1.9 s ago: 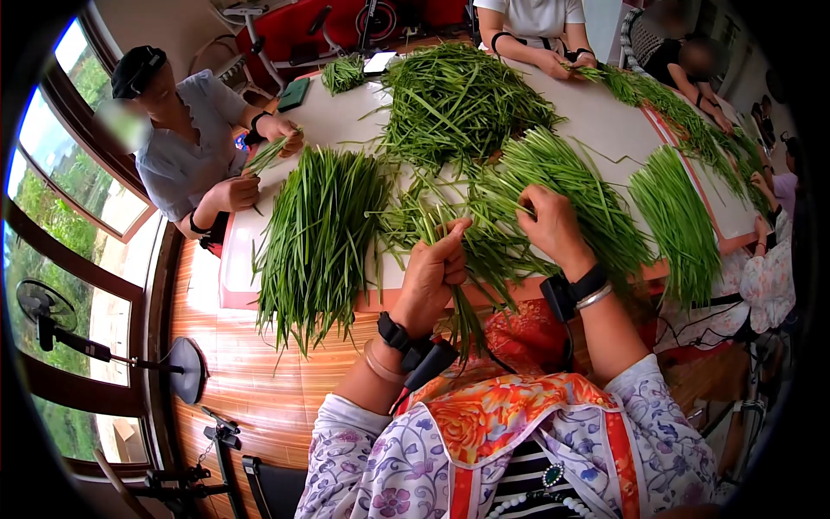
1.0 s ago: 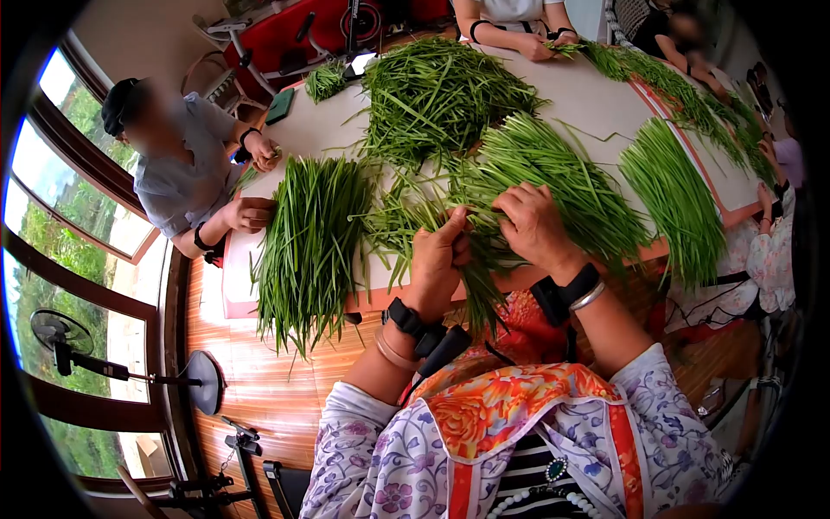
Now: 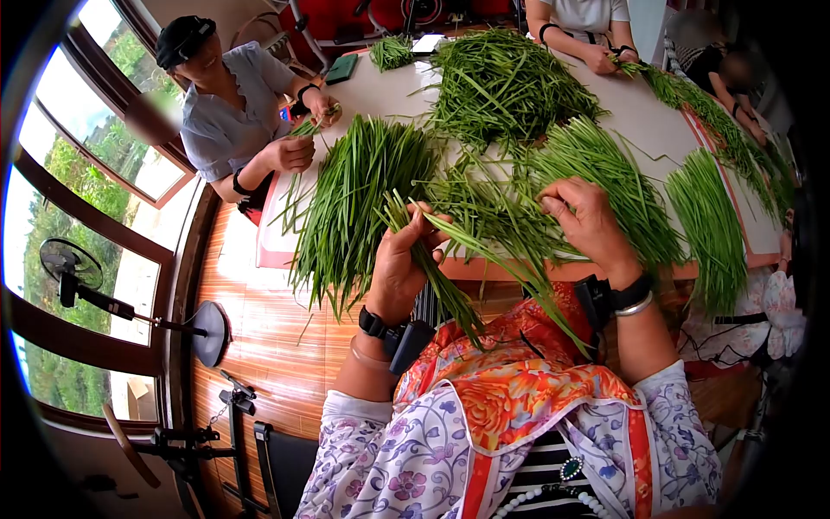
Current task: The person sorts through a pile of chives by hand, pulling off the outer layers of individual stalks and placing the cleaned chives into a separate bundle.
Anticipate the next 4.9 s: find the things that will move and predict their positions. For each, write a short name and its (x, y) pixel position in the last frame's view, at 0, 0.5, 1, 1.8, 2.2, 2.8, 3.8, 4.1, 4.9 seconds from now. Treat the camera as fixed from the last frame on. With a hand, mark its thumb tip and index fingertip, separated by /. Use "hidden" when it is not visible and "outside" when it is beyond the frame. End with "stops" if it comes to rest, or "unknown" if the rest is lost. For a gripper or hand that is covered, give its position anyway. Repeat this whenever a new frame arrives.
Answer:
bunch of green chives: (429, 266) (445, 261) (455, 263) (387, 272) (440, 268) (486, 258) (483, 261) (487, 258) (485, 254)
single chive stalk: (506, 266) (488, 292) (500, 294) (410, 368) (429, 356) (491, 322) (496, 312) hidden hidden
left hand: (413, 212)/(422, 208) (431, 205)/(440, 202) (464, 214)/(473, 215) (404, 244)/(412, 257) (442, 227)/(450, 234) (483, 204)/(490, 210) (453, 204)/(464, 209) (462, 204)/(470, 217) (469, 207)/(477, 226)
right hand: (555, 200)/(549, 187) (495, 236)/(498, 235) (494, 228)/(493, 226) (547, 148)/(544, 149) (584, 166)/(584, 166) (577, 185)/(582, 184) (590, 217)/(587, 217) (591, 247)/(588, 236) (588, 214)/(587, 203)

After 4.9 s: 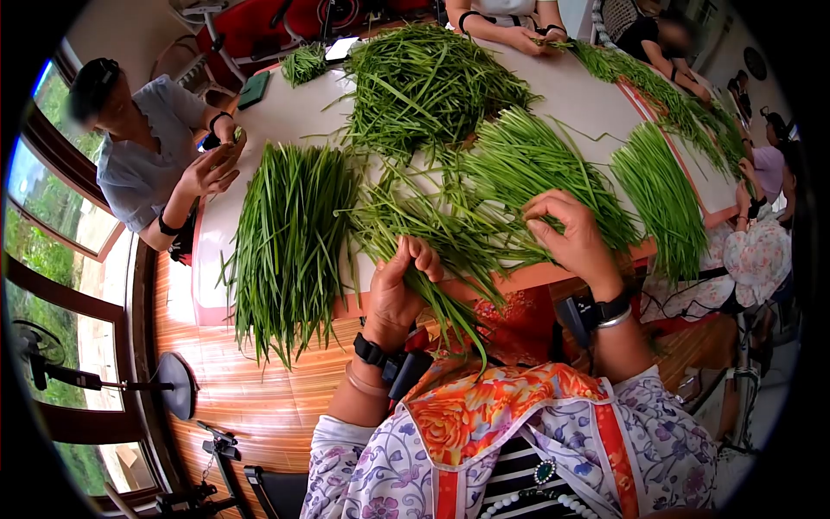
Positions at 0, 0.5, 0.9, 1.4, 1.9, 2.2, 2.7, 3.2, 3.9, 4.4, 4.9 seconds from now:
bunch of green chives: (425, 285) (422, 292) (424, 293) (427, 296) (430, 291) (434, 294) (368, 298) (434, 286) (436, 285) (475, 274) (402, 292)
left hand: (399, 238)/(412, 257) (404, 237)/(417, 245) (405, 238)/(417, 247) (407, 238)/(421, 243) (424, 239)/(436, 220) (426, 239)/(440, 243) (296, 260)/(314, 265) (429, 230)/(437, 235) (430, 228)/(446, 233) (473, 221)/(481, 208) (343, 236)/(357, 241)
right hand: (534, 222)/(532, 210) (515, 196)/(519, 191) (518, 197)/(524, 194) (523, 196)/(522, 194) (499, 221)/(507, 212) (469, 251)/(473, 244) (525, 229)/(526, 221) (526, 189)/(530, 184) (546, 199)/(549, 197) (516, 244)/(520, 237) (549, 223)/(548, 216)

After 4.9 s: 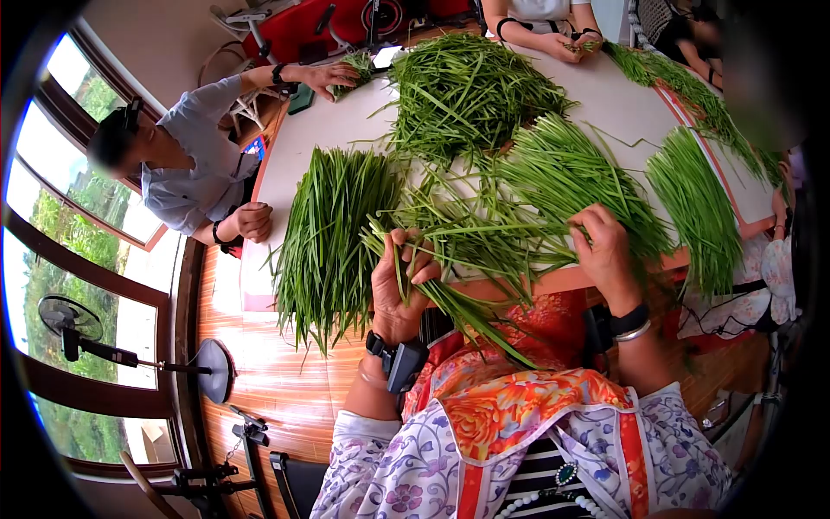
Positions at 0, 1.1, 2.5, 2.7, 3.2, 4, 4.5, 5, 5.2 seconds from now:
bunch of green chives: (432, 287) (448, 307) (429, 313) (425, 312) (442, 306) (476, 294) (395, 281) (461, 302) (463, 302)
left hand: (381, 234)/(393, 239) (445, 256)/(458, 264) (458, 283)/(452, 287) (439, 278)/(443, 285) (445, 254)/(458, 275) (476, 235)/(490, 229) (333, 238)/(347, 241) (455, 245)/(468, 256) (460, 246)/(471, 256)
right hand: (576, 229)/(575, 221) (507, 220)/(506, 224) (497, 193)/(509, 196) (502, 149)/(509, 155) (549, 198)/(556, 197) (520, 248)/(529, 242) (574, 279)/(574, 275) (559, 238)/(564, 230) (561, 238)/(567, 230)

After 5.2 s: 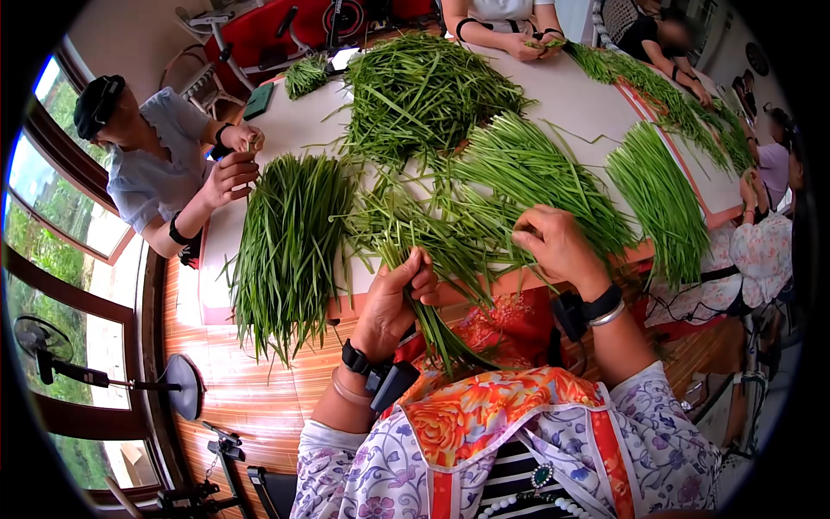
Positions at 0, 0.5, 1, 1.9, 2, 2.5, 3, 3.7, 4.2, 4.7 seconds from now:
bunch of green chives: (420, 306) (416, 308) (431, 281) (389, 302) (382, 304) (387, 315) (406, 302) (427, 299) (426, 302) (415, 306)
left hand: (414, 249)/(426, 259) (413, 251)/(422, 264) (423, 228)/(429, 222) (344, 248)/(356, 236) (333, 251)/(344, 245) (343, 257)/(358, 259) (393, 254)/(409, 263) (417, 244)/(422, 240) (412, 241)/(423, 233) (405, 246)/(408, 250)
right hand: (519, 236)/(525, 228) (480, 186)/(485, 182) (447, 229)/(437, 222) (453, 232)/(449, 227) (451, 237)/(450, 234) (537, 196)/(531, 190) (489, 226)/(497, 222) (457, 265)/(466, 261) (457, 262)/(460, 271) (454, 259)/(458, 263)

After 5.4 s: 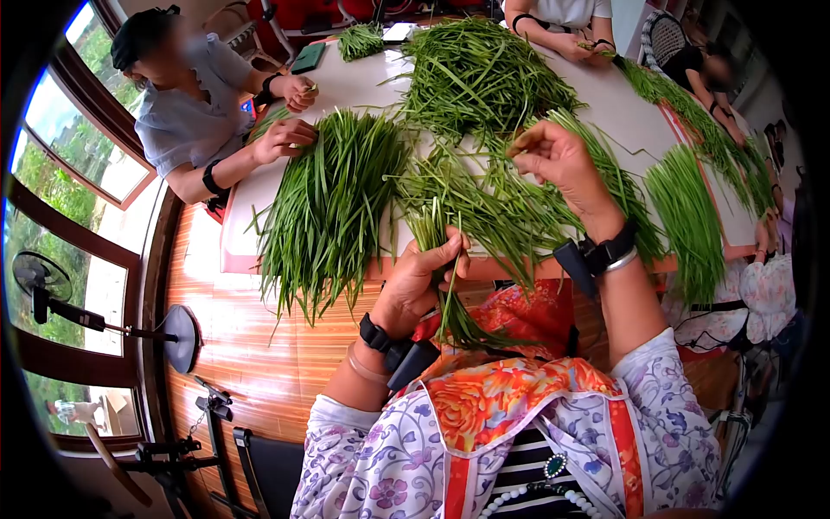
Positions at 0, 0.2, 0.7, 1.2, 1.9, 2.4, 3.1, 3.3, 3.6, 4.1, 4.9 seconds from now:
bunch of green chives: (445, 283) (448, 278) (458, 275) (475, 267) (467, 273) (465, 277) (451, 277) (448, 275) (450, 275) (445, 262) (454, 267)
left hand: (455, 236)/(461, 244) (455, 228)/(465, 237) (465, 227)/(474, 237) (481, 208)/(493, 203) (472, 219)/(482, 217) (482, 228)/(492, 225) (467, 236)/(473, 237) (458, 226)/(461, 227) (456, 218)/(460, 221) (444, 213)/(446, 214) (441, 209)/(441, 205)
right hand: (521, 151)/(517, 145) (538, 169)/(542, 168) (553, 198)/(556, 200) (541, 217)/(540, 224) (506, 238)/(507, 236) (510, 215)/(515, 214) (504, 186)/(509, 178) (499, 199)/(501, 189) (475, 227)/(482, 219) (477, 259)/(483, 266) (492, 243)/(493, 257)

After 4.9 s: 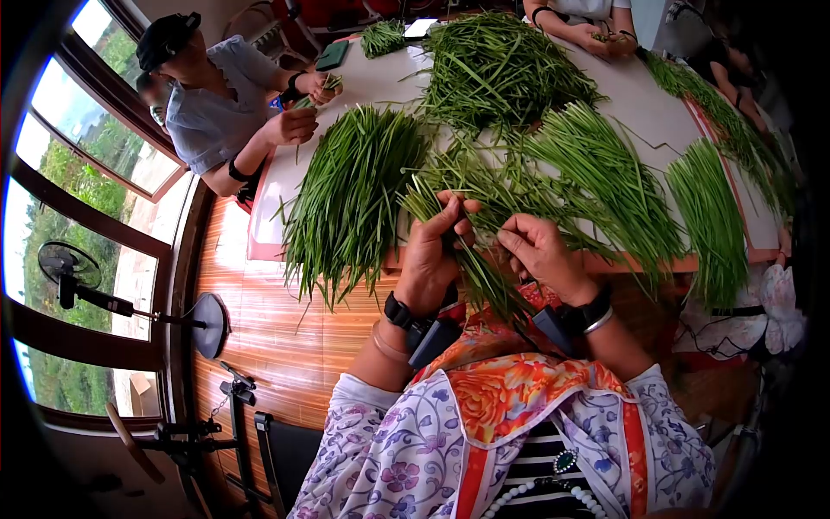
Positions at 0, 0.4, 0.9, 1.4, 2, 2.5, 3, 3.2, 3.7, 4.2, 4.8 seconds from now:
bunch of green chives: (464, 257) (451, 246) (456, 255) (463, 250) (475, 236) (417, 234) (336, 255) (334, 263) (424, 268) (451, 259) (459, 257)
single chive stalk: hidden hidden hidden hidden (521, 194) (463, 182) (372, 187) (372, 216) (449, 253) (480, 251) (480, 256)
left hand: (451, 200)/(452, 196) (425, 195)/(431, 187) (439, 197)/(456, 210) (454, 202)/(467, 222) (479, 183)/(486, 174) (380, 179)/(390, 168) (255, 230)/(254, 212) (253, 233)/(258, 219) (382, 223)/(394, 210) (421, 205)/(435, 197) (445, 207)/(450, 201)
right hand: (501, 234)/(502, 248) (501, 232)/(510, 236) (582, 198)/(581, 192) (582, 193)/(586, 188) (535, 201)/(536, 197) (519, 193)/(522, 188) (536, 178)/(534, 161) (534, 167)/(528, 157) (533, 187)/(523, 175) (485, 255)/(492, 251) (500, 235)/(502, 239)

